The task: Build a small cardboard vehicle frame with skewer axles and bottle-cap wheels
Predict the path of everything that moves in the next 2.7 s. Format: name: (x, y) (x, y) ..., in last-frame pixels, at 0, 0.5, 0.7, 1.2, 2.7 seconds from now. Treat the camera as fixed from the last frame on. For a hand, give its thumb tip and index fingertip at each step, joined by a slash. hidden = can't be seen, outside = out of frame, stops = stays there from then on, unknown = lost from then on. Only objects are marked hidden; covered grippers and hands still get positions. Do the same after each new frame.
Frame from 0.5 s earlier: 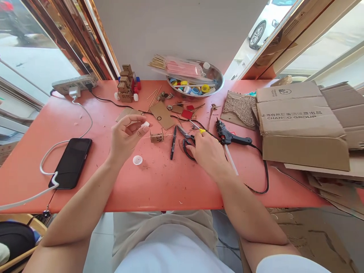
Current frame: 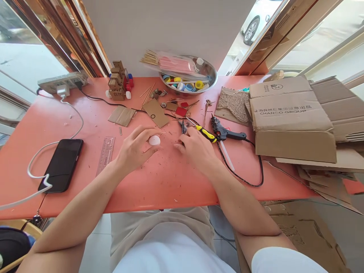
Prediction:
white bottle cap: (154, 140) (165, 143) (163, 155) (163, 158) (166, 138)
small cardboard vehicle frame with skewer axles: (151, 135) (151, 135) (151, 135) (147, 134) (153, 146)
left hand: (158, 142)/(161, 135) (155, 145)/(158, 132) (145, 140)/(146, 126) (141, 137)/(145, 131) (154, 140)/(154, 148)
right hand: (172, 143)/(173, 144) (161, 147)/(162, 144) (162, 155)/(158, 158) (162, 160)/(157, 160) (161, 146)/(160, 135)

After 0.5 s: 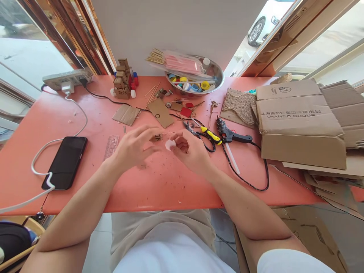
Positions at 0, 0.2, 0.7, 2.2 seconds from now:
white bottle cap: (170, 144) (166, 156) (166, 158) (172, 139)
small cardboard vehicle frame with skewer axles: (156, 137) (156, 137) (152, 134) (159, 146)
left hand: (159, 145)/(163, 132) (148, 139)/(150, 126) (145, 137)/(149, 131) (159, 141)/(159, 148)
right hand: (165, 148)/(166, 144) (166, 156)/(162, 158) (165, 161)/(161, 161) (167, 146)/(165, 135)

